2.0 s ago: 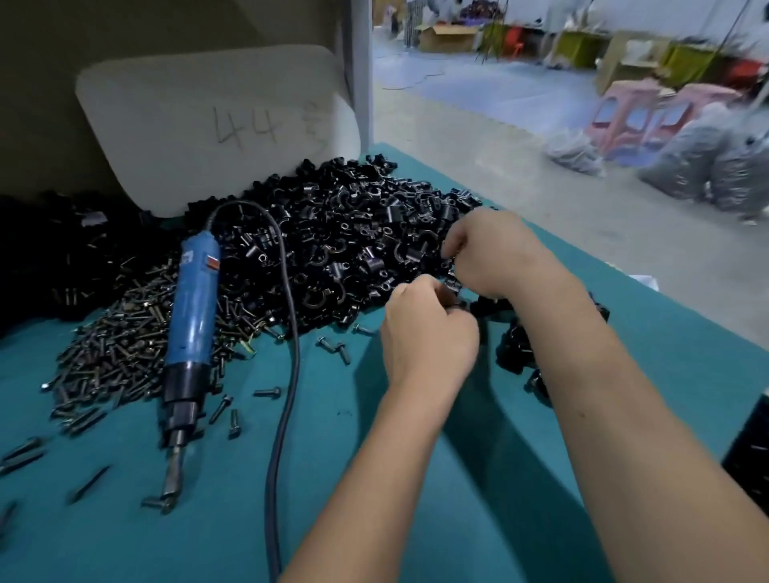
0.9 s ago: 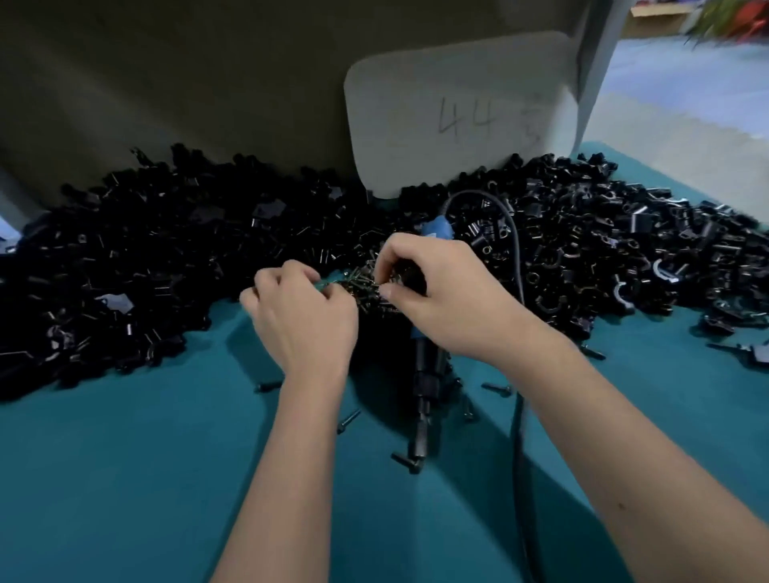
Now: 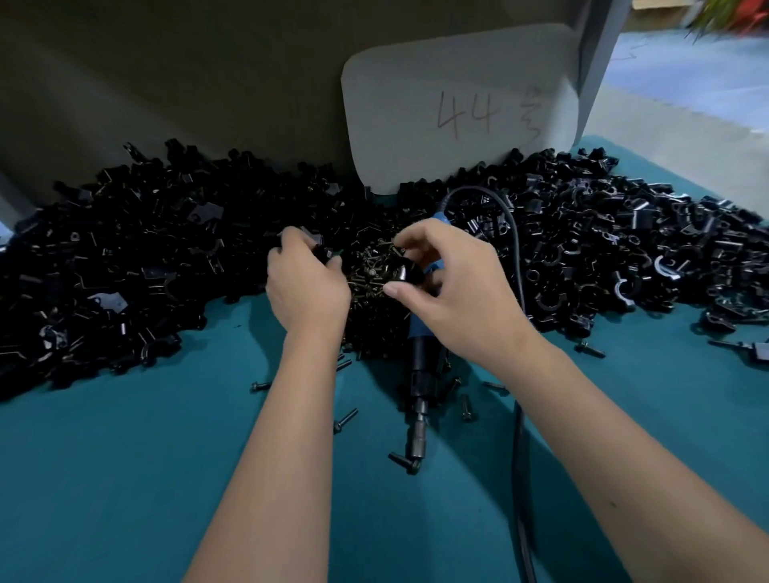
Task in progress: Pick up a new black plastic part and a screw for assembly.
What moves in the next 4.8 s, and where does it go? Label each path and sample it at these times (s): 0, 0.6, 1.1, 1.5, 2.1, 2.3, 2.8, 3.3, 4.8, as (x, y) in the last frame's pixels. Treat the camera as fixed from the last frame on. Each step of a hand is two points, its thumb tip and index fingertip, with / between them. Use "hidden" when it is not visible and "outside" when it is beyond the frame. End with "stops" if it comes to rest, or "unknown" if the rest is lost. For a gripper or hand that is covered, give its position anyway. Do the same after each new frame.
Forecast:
black plastic bracket body: (317, 249) (401, 283) (416, 284) (430, 281) (431, 283) (417, 281) (413, 281) (443, 284) (460, 292)
black plastic half clamp: (408, 267) (445, 248) (463, 246) (450, 260) (443, 268) (431, 274) (428, 274) (456, 275) (475, 286)
left hand: (334, 254)/(311, 242) (398, 289)/(400, 239) (411, 300)/(412, 249) (449, 282)/(442, 252) (445, 278)/(439, 260) (422, 268)/(412, 259) (410, 265)/(412, 263) (442, 282)/(442, 264) (467, 287)/(463, 266)
right hand: (389, 284)/(396, 244) (444, 268)/(444, 239) (465, 275)/(462, 233) (461, 282)/(453, 245) (451, 292)/(443, 254) (459, 304)/(472, 292) (475, 343)/(479, 345) (462, 241)/(470, 253) (461, 261)/(477, 271)

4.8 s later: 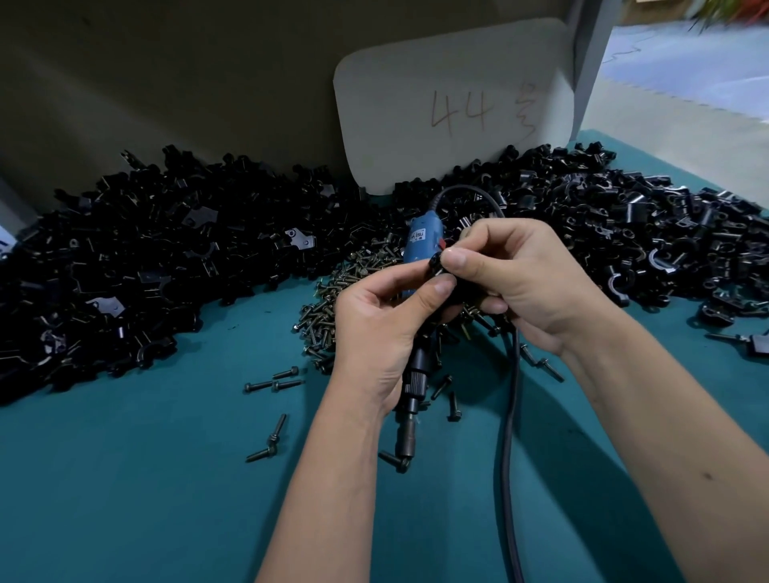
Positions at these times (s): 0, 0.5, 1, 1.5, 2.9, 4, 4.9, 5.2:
black plastic bracket body: (445, 288) (437, 285) (437, 280) (437, 282) (406, 273) (343, 280) (393, 278) (392, 270)
black plastic half clamp: (459, 282) (449, 277) (447, 271) (446, 276) (415, 264) (351, 270) (410, 273) (412, 262)
metal screw: (440, 260) (432, 260) (438, 257) (433, 260) (415, 259) (338, 260) (369, 252) (380, 248)
metal screw: (392, 460) (392, 460) (392, 460) (392, 460) (392, 460) hidden (410, 262) (418, 240)
left hand: (451, 284)/(448, 262) (439, 285)/(439, 261) (443, 279)/(436, 256) (437, 281)/(432, 259) (417, 281)/(405, 258) (364, 280)/(357, 276) (409, 285)/(388, 264) (413, 277)/(409, 253)
right hand: (443, 257)/(460, 267) (441, 253)/(429, 249) (446, 243)/(435, 250) (435, 252)/(437, 258) (422, 246)/(435, 274) (379, 449)/(387, 439) (414, 257)/(423, 260) (421, 242)/(407, 244)

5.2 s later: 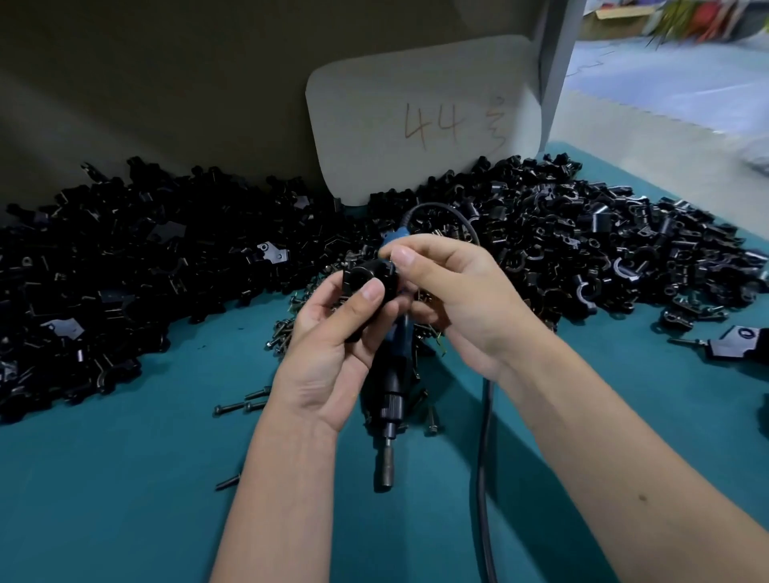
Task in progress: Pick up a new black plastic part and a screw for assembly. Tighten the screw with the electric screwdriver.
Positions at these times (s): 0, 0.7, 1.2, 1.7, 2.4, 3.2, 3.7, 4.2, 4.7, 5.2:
blue electric screwdriver: (399, 339) (399, 339) (399, 339) (399, 339) (399, 339) (457, 256) (485, 260) (547, 210) (561, 210) (562, 213)
black plastic bracket body: (364, 286) (371, 281) (363, 278) (360, 279) (354, 305) (337, 331) (348, 323) (367, 331) (384, 334) (387, 335)
black plastic half clamp: (384, 278) (390, 276) (377, 272) (378, 274) (364, 286) (340, 318) (355, 314) hidden hidden hidden
metal screw: (387, 258) (390, 257) (377, 264) (376, 257) (361, 263) hidden hidden hidden hidden hidden
left hand: (385, 293)/(381, 268) (386, 290)/(381, 266) (380, 288)/(367, 265) (381, 286)/(367, 262) (353, 264)/(366, 272) (345, 299)/(334, 320) (348, 298)/(336, 321) (376, 315)/(361, 329) (398, 325)/(387, 346) (399, 330)/(388, 343)
right hand: (393, 257)/(379, 259) (393, 246)/(389, 263) (374, 258)/(387, 273) (383, 252)/(371, 252) (383, 229)/(370, 276) (446, 206)/(423, 220) (445, 210)/(445, 221) (510, 157)/(525, 174) (558, 117)/(551, 161) (560, 134)/(555, 181)

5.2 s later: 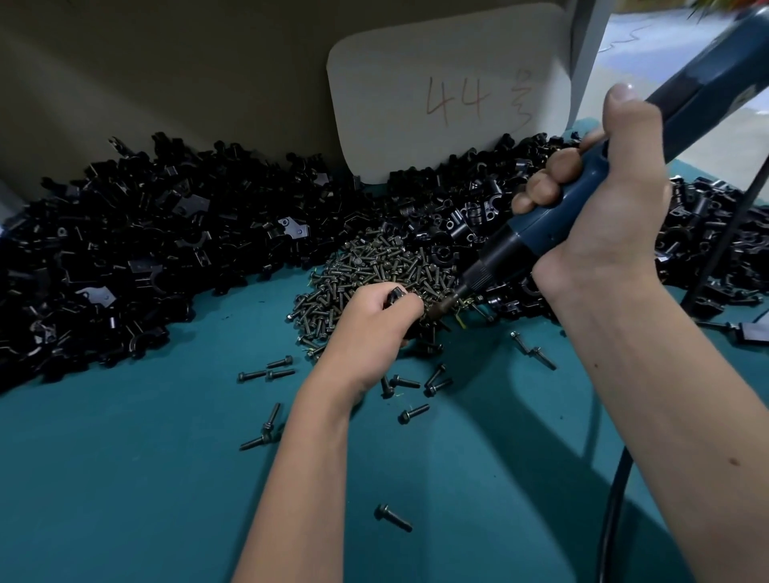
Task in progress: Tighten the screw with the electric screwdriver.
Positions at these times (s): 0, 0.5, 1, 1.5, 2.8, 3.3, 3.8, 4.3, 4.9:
blue electric screwdriver: (595, 180) (590, 184) (582, 185) (578, 182) (588, 179) (590, 183) (602, 181) (616, 177) (608, 186)
left hand: (419, 304)/(407, 317) (420, 304)/(408, 316) (418, 302)/(409, 313) (417, 302)/(410, 313) (425, 302)/(399, 322) (426, 302)/(404, 325) (415, 302)/(405, 312) (446, 299)/(417, 321) (452, 302)/(419, 314)
right hand: (595, 99)/(587, 151) (576, 121)/(583, 161) (569, 121)/(580, 159) (566, 119)/(570, 160) (575, 121)/(582, 157) (574, 120)/(581, 156) unknown

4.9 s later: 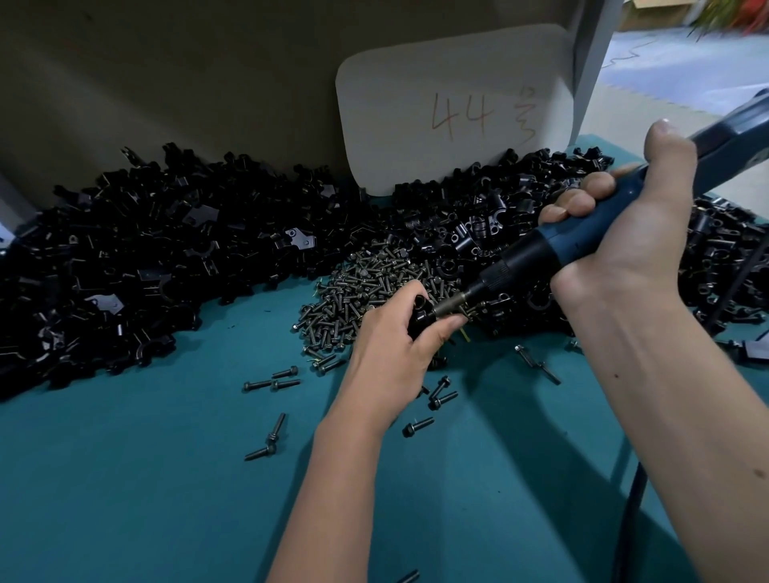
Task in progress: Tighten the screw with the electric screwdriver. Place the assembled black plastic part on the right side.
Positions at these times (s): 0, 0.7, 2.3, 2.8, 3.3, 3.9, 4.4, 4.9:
blue electric screwdriver: (613, 207) (608, 207) hidden hidden hidden (449, 310) (461, 316) (461, 316)
black plastic bracket body: (421, 319) (420, 317) hidden hidden hidden (389, 294) (569, 296) outside
black plastic half clamp: hidden hidden hidden hidden hidden (395, 281) (607, 281) outside

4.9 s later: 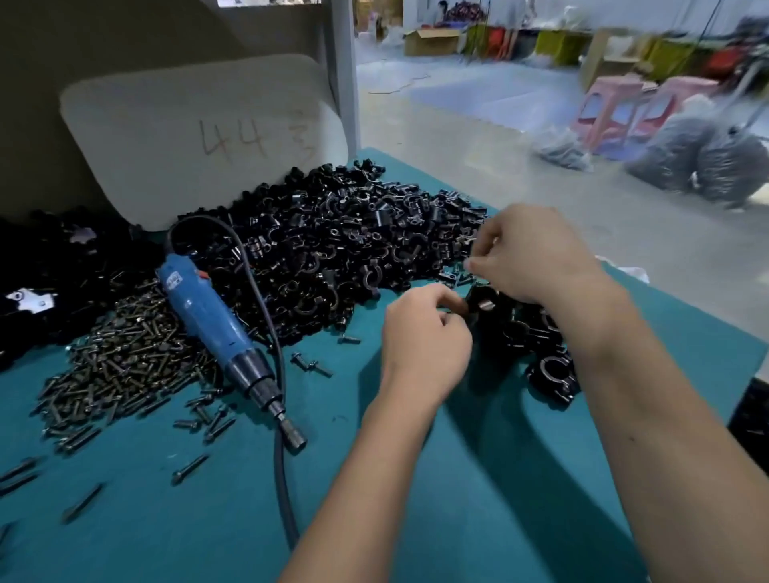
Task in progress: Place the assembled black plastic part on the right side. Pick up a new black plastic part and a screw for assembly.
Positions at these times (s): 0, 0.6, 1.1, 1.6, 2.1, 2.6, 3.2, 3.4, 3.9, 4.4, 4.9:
black plastic half clamp: hidden (371, 288) (273, 240) (230, 246) (242, 252) (231, 263) (184, 281) (182, 278) (197, 275) (202, 295) (180, 296)
black plastic bracket body: hidden hidden (10, 300) (69, 307) (127, 329) (106, 332) (113, 333) (118, 327) (118, 320) (132, 319) (127, 315)
left hand: (439, 325)/(469, 311) (328, 304)/(353, 297) (108, 318)/(134, 306) (67, 303)/(65, 298) (114, 308)/(119, 290) (85, 296)/(137, 322) (125, 308)/(158, 306) (111, 297)/(154, 305) (195, 316)/(164, 290) (207, 304)/(178, 284) (181, 299)/(158, 285)
right hand: (468, 262)/(478, 269) (378, 297)/(365, 285) (270, 244)/(263, 235) (220, 252)/(210, 231) (227, 222)/(236, 246) (220, 255)/(246, 259) (180, 283)/(200, 269) (175, 278)/(184, 261) (194, 269)/(180, 248) (187, 255)/(202, 301) (175, 263)/(192, 306)

